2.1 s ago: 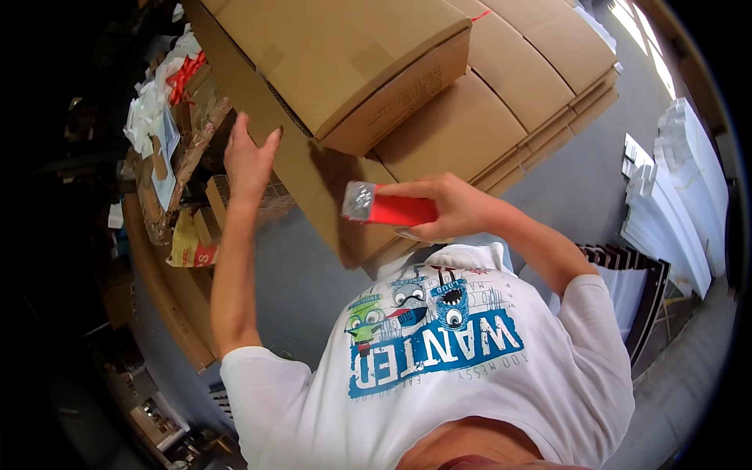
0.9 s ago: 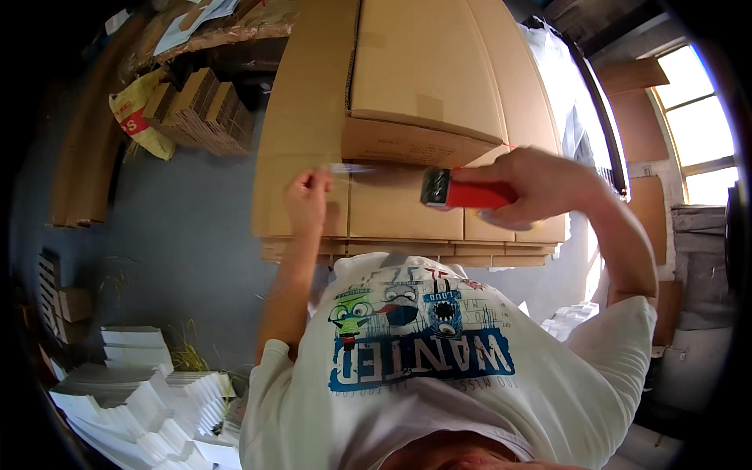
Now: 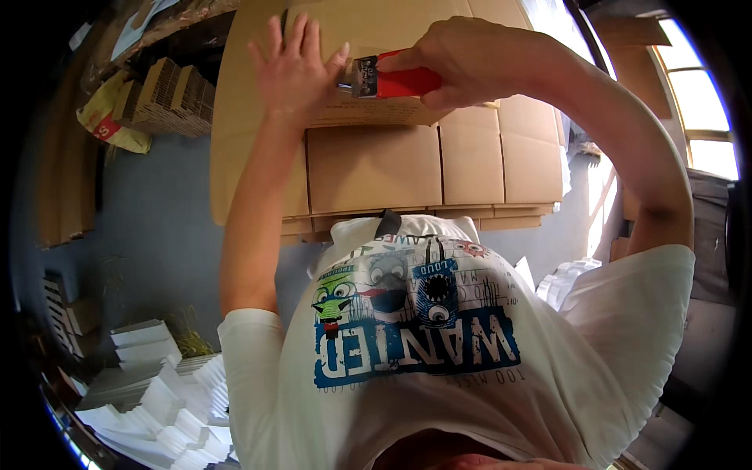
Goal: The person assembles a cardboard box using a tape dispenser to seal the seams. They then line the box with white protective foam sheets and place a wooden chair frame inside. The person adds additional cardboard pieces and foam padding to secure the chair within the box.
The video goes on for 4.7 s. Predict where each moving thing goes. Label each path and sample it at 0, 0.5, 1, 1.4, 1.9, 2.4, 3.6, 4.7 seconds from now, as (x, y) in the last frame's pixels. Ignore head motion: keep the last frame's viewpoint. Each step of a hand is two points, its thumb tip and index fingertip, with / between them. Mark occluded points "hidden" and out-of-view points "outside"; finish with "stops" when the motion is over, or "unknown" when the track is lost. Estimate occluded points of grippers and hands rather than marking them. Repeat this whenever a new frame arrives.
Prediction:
red tape dispenser: (397, 79) (475, 132) (480, 145) (519, 194) (517, 171) (526, 184) (218, 172) (165, 54)
left hand: (326, 46)/(300, 17) (458, 104)/(469, 61) (407, 130)/(422, 109) (490, 147)/(508, 123) (447, 83)/(437, 72) (444, 101)/(454, 51) (281, 259)/(292, 245) (124, 167)/(129, 173)
right hand: (447, 95)/(397, 69) (494, 150)/(469, 122) (496, 169)/(482, 145) (514, 205)/(525, 180) (511, 183)/(525, 159) (526, 190)/(540, 176) (232, 192)/(260, 130) (160, 61)/(186, 45)

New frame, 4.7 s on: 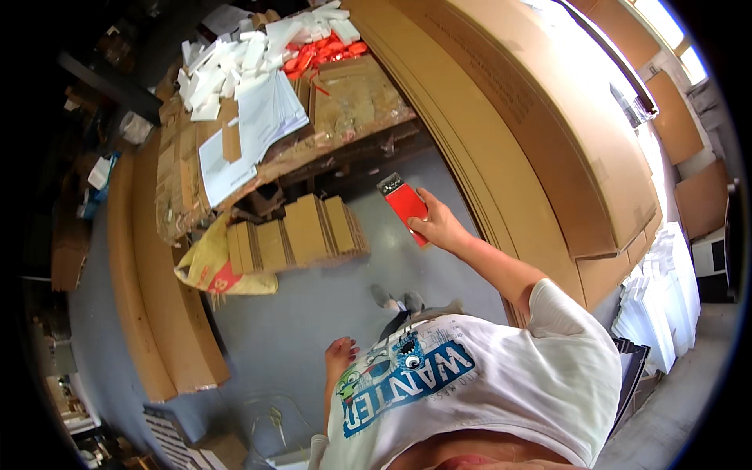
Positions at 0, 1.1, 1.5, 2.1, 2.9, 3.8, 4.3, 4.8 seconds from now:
red tape dispenser: (405, 208) (364, 89) stops
left hand: (349, 336)/(352, 338) (315, 220)/(317, 225) (316, 226)/(318, 230) (321, 236)/(322, 240) (400, 286)/(399, 283) (430, 280)/(427, 272) (438, 108)/(438, 110) outside
right hand: (410, 219)/(418, 191) (328, 8)/(334, 1) outside (358, 24)/(364, 37) (579, 214)/(567, 240) (605, 242)/(594, 257) (639, 266)/(637, 254) (645, 230)/(634, 240)

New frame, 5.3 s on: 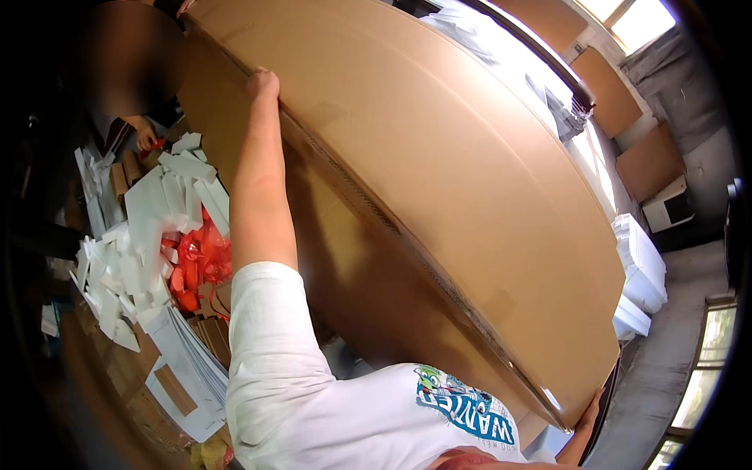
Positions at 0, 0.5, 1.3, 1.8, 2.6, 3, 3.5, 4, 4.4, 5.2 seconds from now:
long cardboard box: (435, 164) (435, 164) (435, 164) (435, 164) (445, 225) (439, 196) (382, 289) (274, 413) outside outside
left hand: (247, 63)/(252, 76) (312, 108)/(296, 122) (533, 335)/(511, 337) (586, 396)/(564, 402) (520, 379)/(521, 369) (513, 384)/(516, 373) outside outside outside outside
right hand: (602, 383)/(587, 376) (610, 381)/(614, 370) (588, 376)/(585, 367) (608, 378)/(604, 373) (572, 295)/(558, 293) (575, 300)/(560, 298) (550, 413)/(524, 418) unknown

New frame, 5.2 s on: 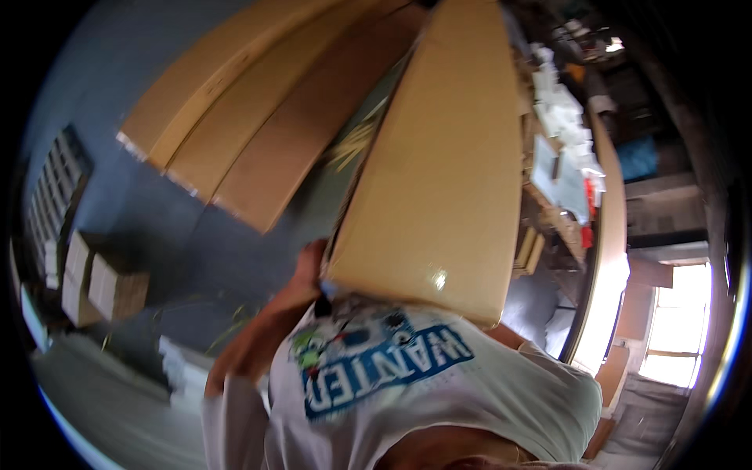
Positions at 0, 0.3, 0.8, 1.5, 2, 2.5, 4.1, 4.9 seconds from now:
long cardboard box: (441, 164) (355, 118) (234, 122) (247, 83) (244, 91) (270, 67) hidden hidden
left hand: (332, 249)/(337, 244) (261, 210)/(267, 209) (166, 181)/(173, 179) (161, 172)/(154, 183) (156, 164)/(152, 172) (165, 166)/(154, 177) (566, 377)/(569, 373) (578, 337)/(579, 327)

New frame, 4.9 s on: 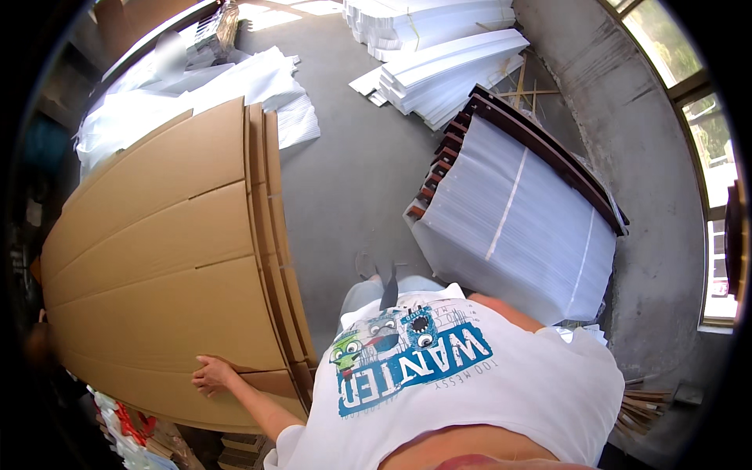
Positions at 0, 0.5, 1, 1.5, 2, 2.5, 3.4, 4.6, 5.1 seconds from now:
long white foam strip: (456, 55) (456, 55) (456, 55) (451, 63) (466, 59) (467, 70) (383, 18) outside outside
white foam wrap sheet: (194, 106) (194, 106) (194, 106) (194, 106) (194, 106) (230, 120) (214, 102) (190, 90) (174, 97)
left hand: (198, 359)/(193, 380) (231, 372)/(234, 388) (307, 173)/(302, 189) (296, 151)/(298, 167) (268, 129)/(266, 138) (242, 118)/(235, 131) (263, 121)/(261, 125) (213, 93)/(210, 99) (209, 121)/(208, 129)
right hand: (460, 309)/(461, 309) (416, 118)/(416, 120) (413, 79)/(419, 85) (416, 70)/(428, 81) (436, 71)/(435, 77) (429, 76)/(429, 82) (340, 15)/(338, 17) (340, 15)/(340, 14) outside

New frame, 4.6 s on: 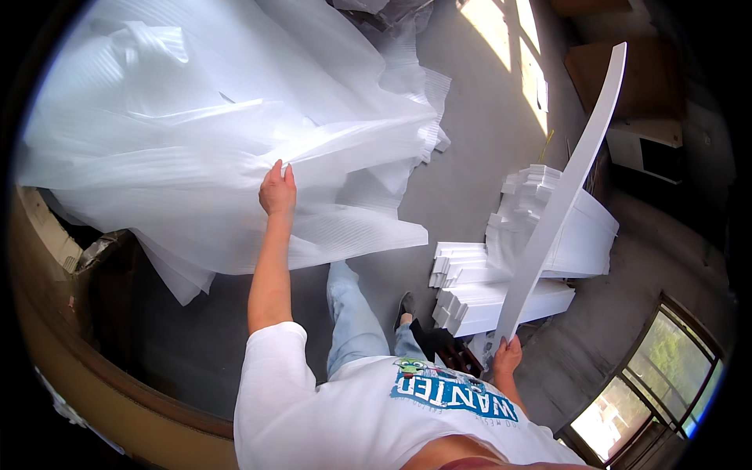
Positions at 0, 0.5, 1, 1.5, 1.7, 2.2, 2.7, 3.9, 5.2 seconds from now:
long white foam strip: (566, 194) (592, 85) (610, 131) (479, 225) (391, 259) (398, 272) (399, 349) outside outside
white foam wrap sheet: (247, 147) (212, 138) (211, 219) (232, 194) (234, 258) (214, 373) outside (153, 398) (180, 413)
left hand: (287, 169)/(277, 165) (251, 268)/(244, 280) (139, 413)/(119, 425) (271, 364)/(261, 361) (198, 417)/(188, 404) unknown
right hand: (506, 340)/(509, 332) (571, 323)/(574, 312) (568, 302)/(560, 281) (545, 305)/(537, 275) (555, 306)/(545, 282) (548, 312)/(532, 295) (526, 316)/(512, 297) (201, 448)/(167, 432) (179, 459)/(164, 437)

